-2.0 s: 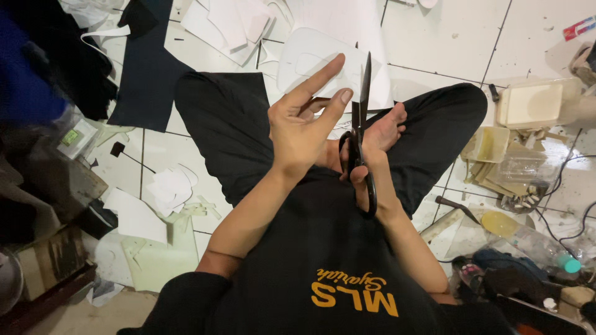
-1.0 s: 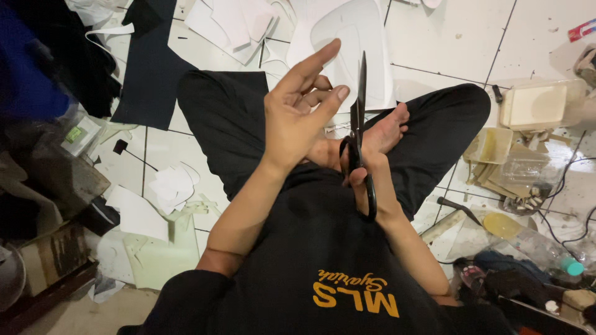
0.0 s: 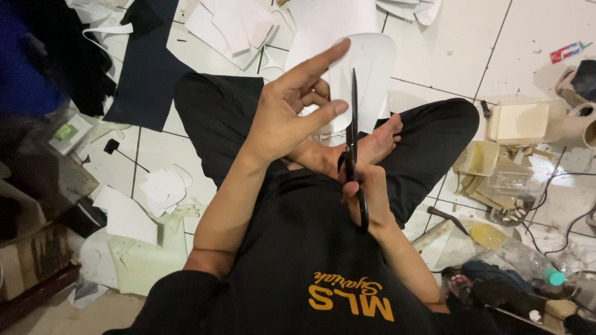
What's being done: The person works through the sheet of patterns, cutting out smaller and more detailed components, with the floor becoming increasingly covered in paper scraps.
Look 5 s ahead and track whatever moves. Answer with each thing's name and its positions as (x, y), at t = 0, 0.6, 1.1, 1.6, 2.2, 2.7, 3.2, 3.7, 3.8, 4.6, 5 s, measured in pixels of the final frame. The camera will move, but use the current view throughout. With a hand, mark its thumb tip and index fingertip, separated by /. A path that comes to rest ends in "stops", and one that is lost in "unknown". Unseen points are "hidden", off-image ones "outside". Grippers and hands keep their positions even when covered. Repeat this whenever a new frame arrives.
black scissors: (354, 149) (355, 149) (354, 153) (356, 154) (356, 154) (364, 149) (364, 154) (366, 156) (364, 158) (366, 156) (357, 157)
small white paper pattern piece: (363, 79) (365, 94) (365, 116) (368, 119) (380, 112) (387, 102) (386, 105) (386, 101) (384, 102) (381, 93) (351, 89)
left hand: (346, 109)/(342, 55) (347, 121)/(347, 65) (343, 111)/(343, 98) (345, 115)/(339, 98) (349, 117)/(344, 110) (355, 122)/(350, 123) (349, 116)/(344, 121) (347, 121)/(348, 130) (347, 123)/(348, 130) (347, 126)/(349, 133) (346, 130)/(313, 58)
right hand: (355, 194)/(345, 196) (357, 193)/(347, 196) (366, 194)/(335, 187) (371, 197)/(342, 193) (383, 193)/(340, 197) (388, 193)/(339, 200) (392, 197)/(340, 197) (363, 197)/(351, 207) (353, 195)/(356, 208) (394, 203)/(338, 194) (371, 200)/(362, 197)

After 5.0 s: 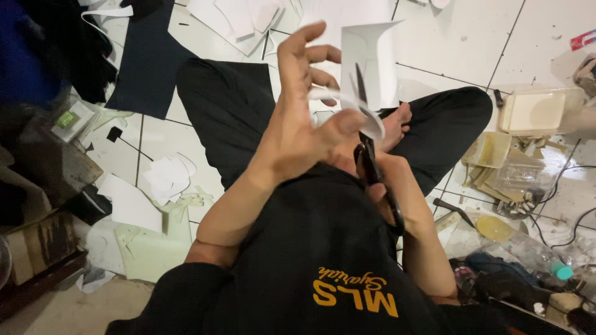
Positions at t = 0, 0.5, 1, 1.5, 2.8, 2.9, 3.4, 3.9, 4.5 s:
black scissors: (369, 149) (380, 151) (379, 152) (383, 154) (389, 134) (388, 132) (388, 131) (379, 138) (379, 142)
small white paper pattern piece: (367, 76) (372, 85) (371, 87) (377, 87) (385, 103) (383, 103) (378, 116) (347, 118) (319, 120)
left hand: (361, 121)/(325, 43) (355, 108)/(346, 95) (358, 105)/(361, 90) (365, 111)/(362, 71) (373, 126)/(371, 79) (373, 126)/(371, 79) (366, 135)/(376, 86) (336, 132)/(356, 91) (317, 132)/(323, 95)
right hand: (384, 195)/(372, 190) (413, 196)/(361, 198) (408, 197)/(364, 200) (401, 204)/(365, 197) (384, 186)/(360, 180) (382, 185)/(359, 177) (382, 170)/(367, 172) (391, 178)/(373, 190) (376, 167)/(380, 191)

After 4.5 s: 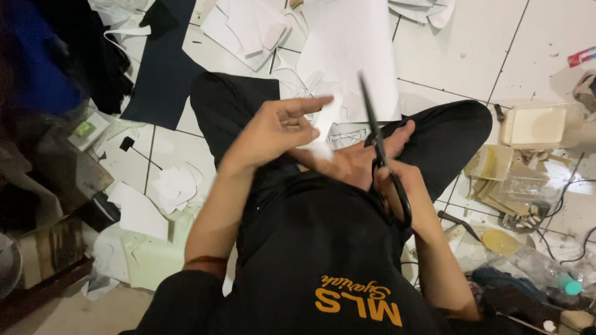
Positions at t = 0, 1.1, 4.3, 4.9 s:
black scissors: (380, 151) (454, 123) (512, 245) (423, 220)
large white pattern sheet: (349, 51) (349, 51) (497, 166) (411, 106)
left hand: (320, 140)/(327, 105) (345, 30)/(342, 27) (390, 93)/(438, 85) (380, 162)/(381, 143)
right hand: (378, 174)/(381, 198) (415, 134)/(417, 153) (481, 244)/(476, 248) (419, 242)/(407, 239)

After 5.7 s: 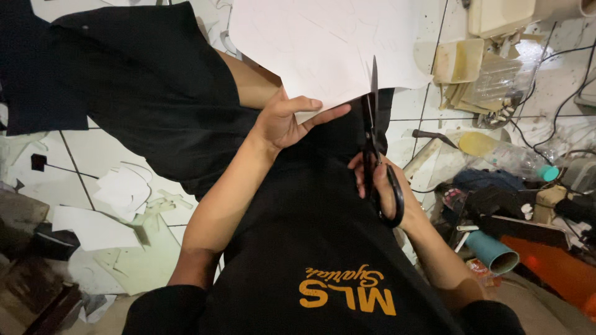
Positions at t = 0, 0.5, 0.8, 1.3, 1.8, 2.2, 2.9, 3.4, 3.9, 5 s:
black scissors: (373, 141) (375, 142) (373, 141) (372, 142) (367, 148) (361, 139) (353, 141) (339, 115) (337, 123) (316, 102)
large white pattern sheet: (328, 42) (325, 49) (325, 54) (326, 56) (326, 62) (323, 62) (326, 60) (328, 54) (320, 57) (313, 48)
left hand: (324, 109)/(327, 62) (321, 116)/(325, 71) (319, 118)/(323, 73) (319, 123)/(325, 80) (315, 127)/(324, 88) (313, 135)/(322, 97) (296, 98)/(296, 79) (278, 105)/(273, 75) (277, 108)/(272, 80) (271, 107)/(268, 82)
right hand: (384, 169)/(350, 173) (385, 167)/(354, 181) (387, 165)/(353, 184) (381, 168)/(356, 186) (368, 169)/(361, 201) (366, 156)/(355, 191) (355, 165)/(352, 192) (377, 109)/(343, 159) (368, 121)/(343, 168) (323, 110)/(339, 144)

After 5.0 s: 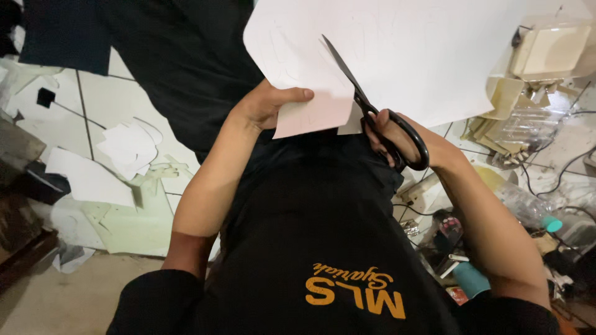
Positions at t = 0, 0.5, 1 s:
black scissors: (367, 107) (371, 126) (369, 99)
left hand: (318, 100)/(320, 74) (305, 86)/(304, 68) (313, 84)/(305, 57)
right hand: (375, 117)/(376, 153) (383, 130)/(379, 168) (379, 102)/(367, 144)

